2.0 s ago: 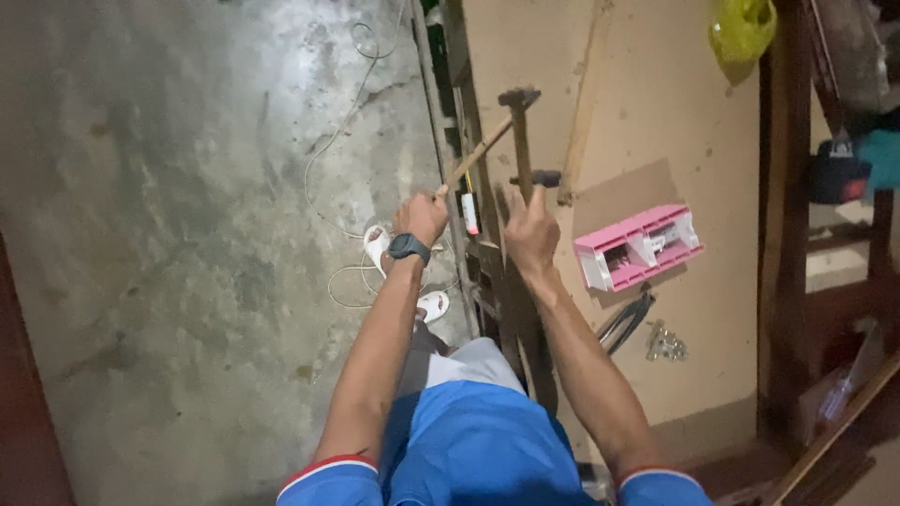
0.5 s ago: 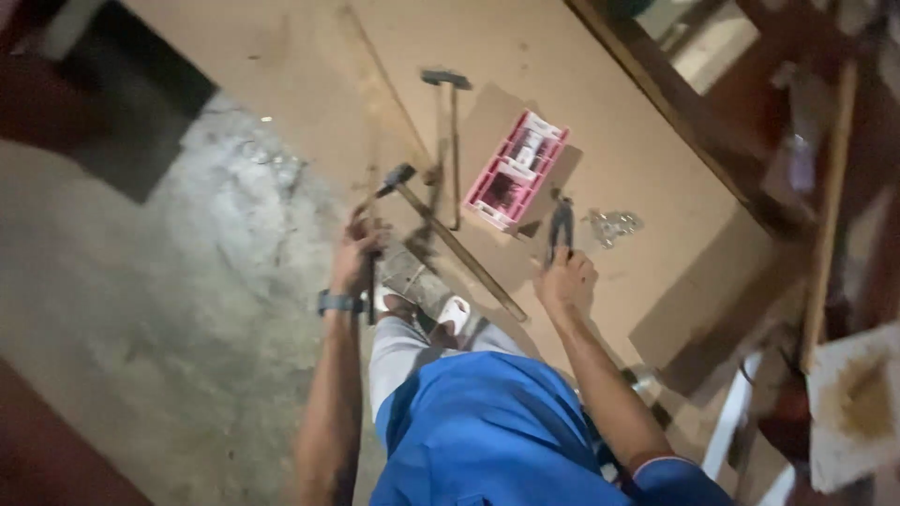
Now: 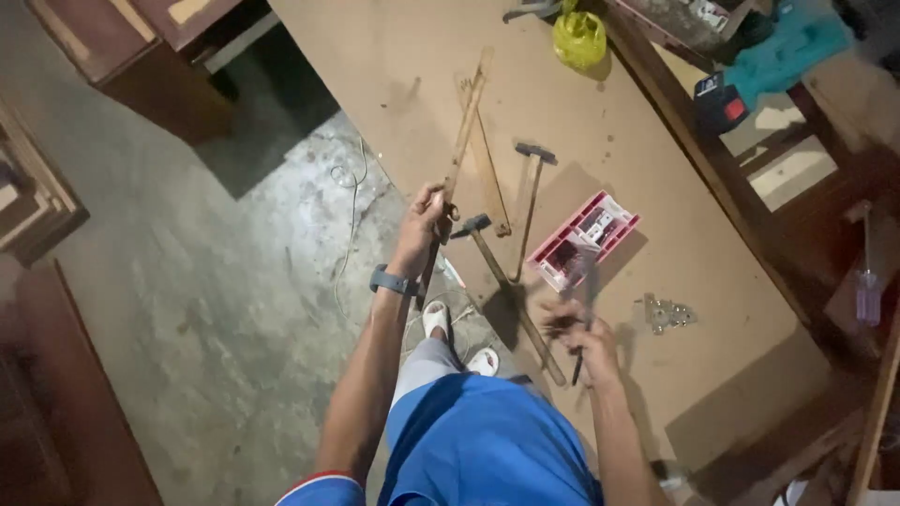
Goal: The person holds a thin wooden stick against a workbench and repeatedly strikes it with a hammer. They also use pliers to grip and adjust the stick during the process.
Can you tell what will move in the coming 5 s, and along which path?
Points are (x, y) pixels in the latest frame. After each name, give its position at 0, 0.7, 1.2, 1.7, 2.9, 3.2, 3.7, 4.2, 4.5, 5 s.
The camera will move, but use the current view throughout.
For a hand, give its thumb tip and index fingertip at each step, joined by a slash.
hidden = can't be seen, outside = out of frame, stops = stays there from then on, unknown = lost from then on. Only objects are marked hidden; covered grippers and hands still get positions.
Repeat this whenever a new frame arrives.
thin wooden stick with nails: (449, 194) (449, 155) (451, 159) (467, 162) (425, 173) (417, 182) (416, 187) (419, 186) (401, 207) (414, 240)
black pincer pliers: (581, 312) (487, 223) (500, 227) (518, 228) (494, 240) (491, 241) (489, 242) (487, 229) (520, 236) (517, 217)
left hand: (445, 204)/(449, 190) (429, 174)/(441, 147) (425, 173)/(442, 150) (458, 174)/(452, 192) (418, 191)/(438, 173) (409, 193)/(437, 171) (418, 195)/(440, 168) (412, 192)/(408, 184) (394, 212)/(403, 218) (411, 242)/(418, 255)
right hand: (566, 344)/(568, 324) (539, 279)/(461, 227) (545, 282)/(473, 235) (529, 281)/(511, 241) (519, 286)/(466, 236) (513, 289)/(462, 238) (498, 284)/(475, 244) (498, 268)/(470, 221) (509, 250)/(514, 227) (491, 255)/(495, 220)

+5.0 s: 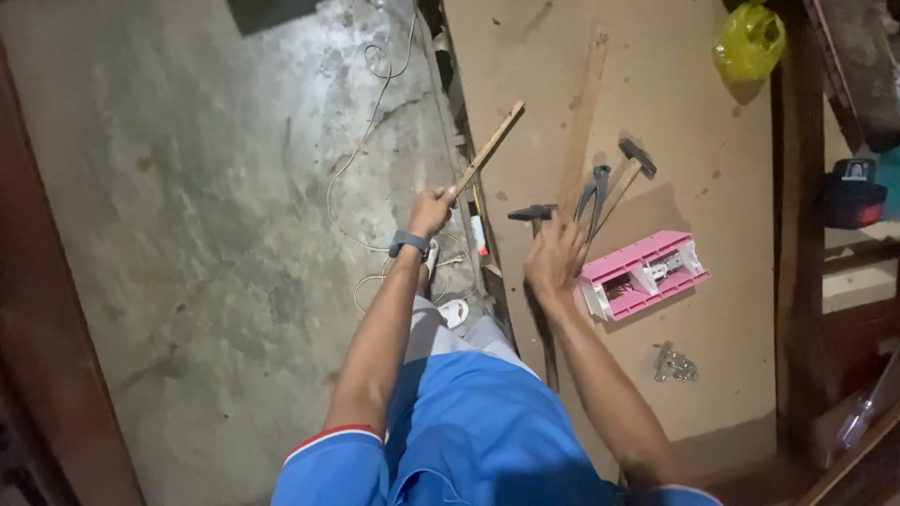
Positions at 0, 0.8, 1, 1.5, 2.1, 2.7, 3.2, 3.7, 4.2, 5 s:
thin wooden stick with nails: (457, 188) (466, 195) (465, 195) (466, 192) (457, 169) stops
long-handled hammer: (544, 298) (514, 251) (504, 249) (507, 246) (509, 231) (494, 223) (513, 217) (512, 224) (506, 227) (494, 227)
left hand: (452, 189)/(454, 206) (462, 193)/(466, 205) (462, 193)/(467, 204) (464, 188)/(468, 197) (454, 170)/(455, 186) (457, 173)/(459, 190) (457, 170)/(460, 185) (456, 169)/(461, 181) (457, 174)/(458, 177) (455, 175)/(455, 177)
right hand: (542, 246)/(564, 212) (514, 245)/(506, 236) (505, 240)/(507, 237) (512, 238)/(506, 239) (512, 230)/(509, 231) (494, 215)/(501, 220) (512, 212)/(515, 223) (516, 217)/(515, 225) (507, 216)/(508, 218) (495, 209)/(500, 222)

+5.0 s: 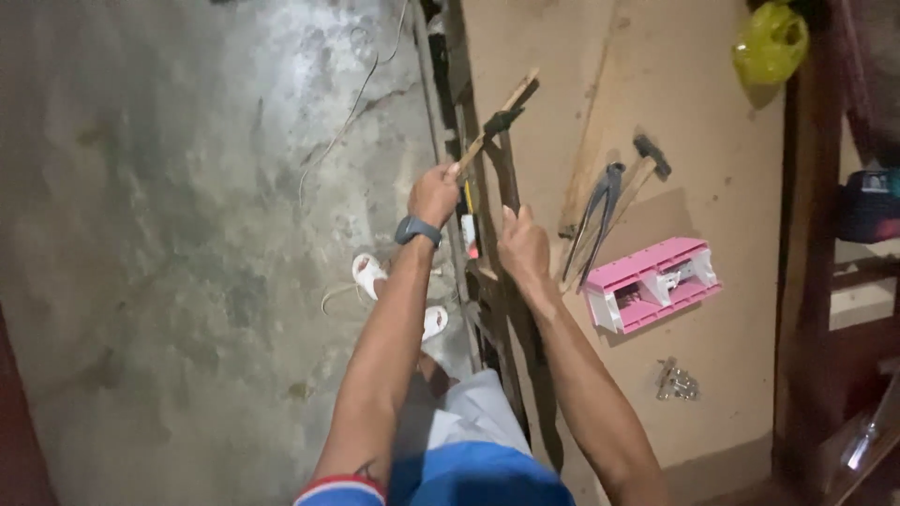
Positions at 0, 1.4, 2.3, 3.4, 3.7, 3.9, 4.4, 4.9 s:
thin wooden stick with nails: (458, 166) (459, 180) (473, 176) (537, 71) (629, 80) (696, 76) (686, 95) (652, 122)
long-handled hammer: (516, 225) (552, 280) (539, 302) stops
black pincer pliers: (595, 221) (595, 221) (602, 232) (630, 240) (727, 249) (704, 282) (812, 318) (740, 305)
left hand: (455, 169)/(452, 173) (464, 186)/(466, 164) (464, 202)/(471, 179) (529, 81)/(550, 36) (605, 94)/(646, 52) (676, 99)/(756, 57) (734, 117)/(786, 115) (722, 144)/(765, 153)
right hand: (506, 208)/(508, 224) (544, 273)/(563, 266) (568, 242)/(602, 225) (577, 261)/(587, 246) (639, 310)/(668, 261) (673, 347)/(680, 255) (775, 410)/(706, 229) (695, 377)/(666, 259)

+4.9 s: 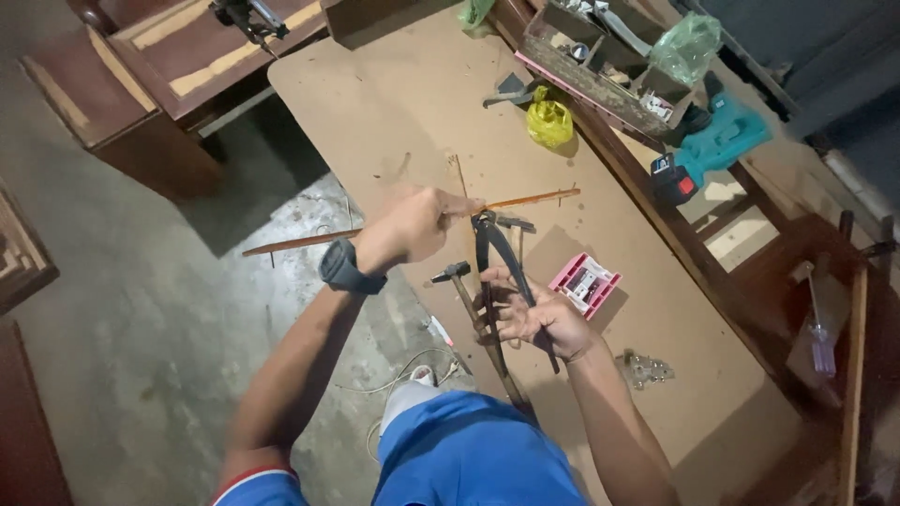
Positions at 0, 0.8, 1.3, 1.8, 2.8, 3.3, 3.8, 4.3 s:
thin wooden stick with nails: (418, 221) (430, 232) (539, 293) (527, 311) (483, 256) (411, 306) (376, 315) (361, 332)
long-handled hammer: (489, 349) (489, 349) (489, 349) (489, 349) (489, 349) (489, 349) (495, 339) (473, 321)
black pincer pliers: (509, 282) (492, 284) (581, 357) (575, 364) (615, 394) (593, 381) stops
left hand: (453, 215)/(484, 206) (458, 232)/(474, 236) (556, 309)/(577, 298) (535, 328)/(549, 310) (484, 257)/(488, 251) (412, 286)/(413, 304) (382, 306)/(382, 315) (371, 313)/(380, 319)
right hand: (524, 334)/(484, 276) (481, 289)/(481, 295) (561, 356)/(563, 362) (551, 366)/(561, 375) (595, 400)/(622, 384) (501, 385)/(516, 372) (495, 361)/(506, 362) (472, 316)/(466, 331)

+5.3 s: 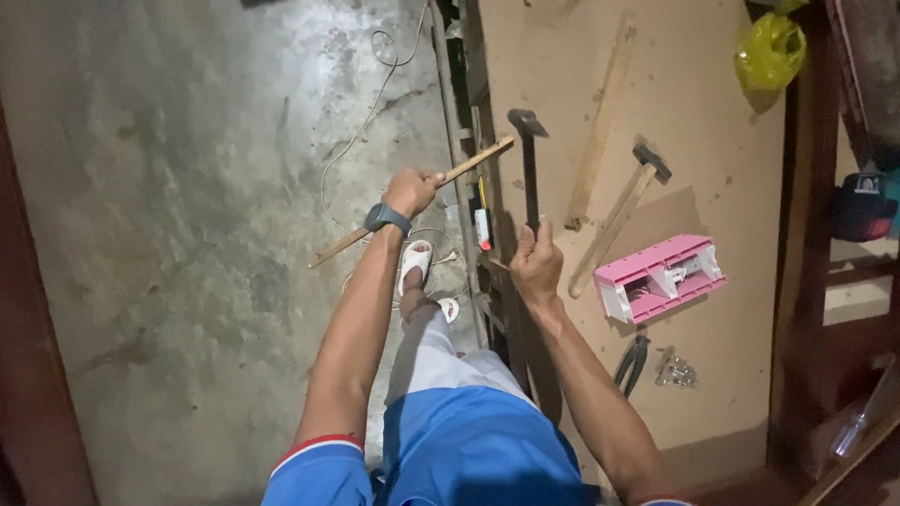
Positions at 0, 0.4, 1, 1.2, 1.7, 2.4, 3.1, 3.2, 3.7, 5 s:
thin wooden stick with nails: (412, 195) (411, 193) (408, 191) (410, 191) (411, 190) (414, 192) (412, 190) (417, 187) (445, 172) (533, 223)
long-handled hammer: (533, 232) (533, 232) (545, 220) (532, 228) (538, 220) (540, 227) (570, 248) (574, 255) (556, 257) (556, 257)
black pincer pliers: (631, 364) (631, 364) (631, 364) (631, 364) (631, 364) (631, 364) (631, 364) (631, 364) (631, 364) (653, 410)
pink and white plastic organizer box: (660, 278) (660, 278) (660, 278) (660, 278) (660, 278) (660, 278) (660, 278) (660, 278) (661, 293) (670, 293)
left hand: (442, 175)/(435, 185) (441, 176)/(431, 186) (437, 174)/(434, 182) (439, 175)/(435, 183) (436, 176)/(431, 190) (432, 177)/(428, 195) (433, 172)/(427, 175) (434, 179)/(428, 176) (468, 170)/(475, 157) (552, 228)/(547, 221)
right hand: (529, 225)/(525, 236) (524, 228)/(522, 241) (539, 218)/(532, 234) (529, 217)/(526, 235) (531, 223)/(527, 239) (538, 221)/(536, 229) (560, 245)/(563, 251) (567, 252)/(574, 253) (570, 322)/(594, 320) (618, 408)/(640, 400)

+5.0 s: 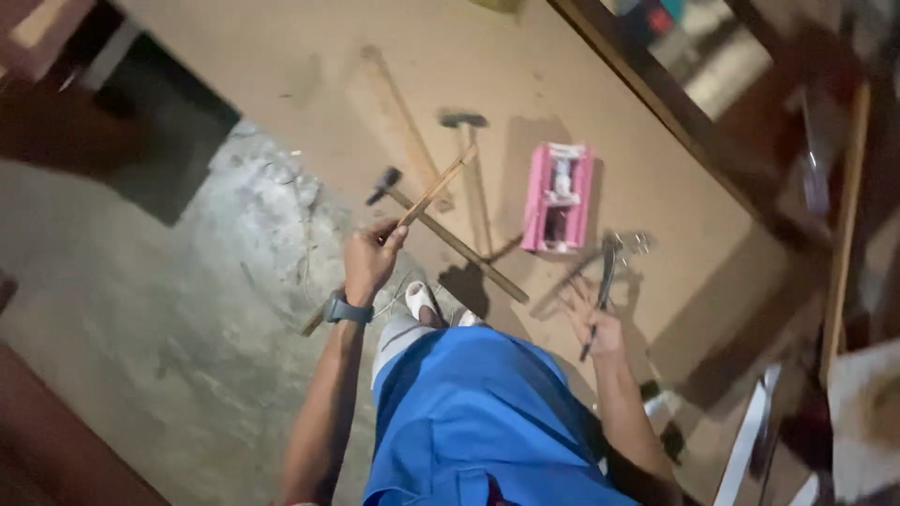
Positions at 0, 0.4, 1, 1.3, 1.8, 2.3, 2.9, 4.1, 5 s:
thin wooden stick with nails: (391, 235) (458, 229) (467, 235) (459, 243) (466, 242) (461, 230) (456, 230) (418, 277) (452, 369)
black pincer pliers: (600, 295) (564, 272) (573, 263) (565, 267) (569, 260) (564, 267) (568, 261) (549, 262) (599, 312)
left hand: (405, 228)/(403, 224) (481, 226)/(485, 221) (489, 231)/(491, 228) (486, 235)/(488, 234) (494, 230)/(493, 235) (499, 228)/(494, 233) (491, 222)/(487, 225) (431, 266)/(430, 265) (459, 355)/(458, 356)
right hand: (578, 313)/(586, 295) (579, 298)/(535, 250) (587, 284)/(552, 247) (566, 272)/(548, 257) (556, 253)/(553, 269) (555, 254)/(555, 271) (555, 255)/(555, 275) (558, 290)/(527, 257) (594, 244)/(586, 235)

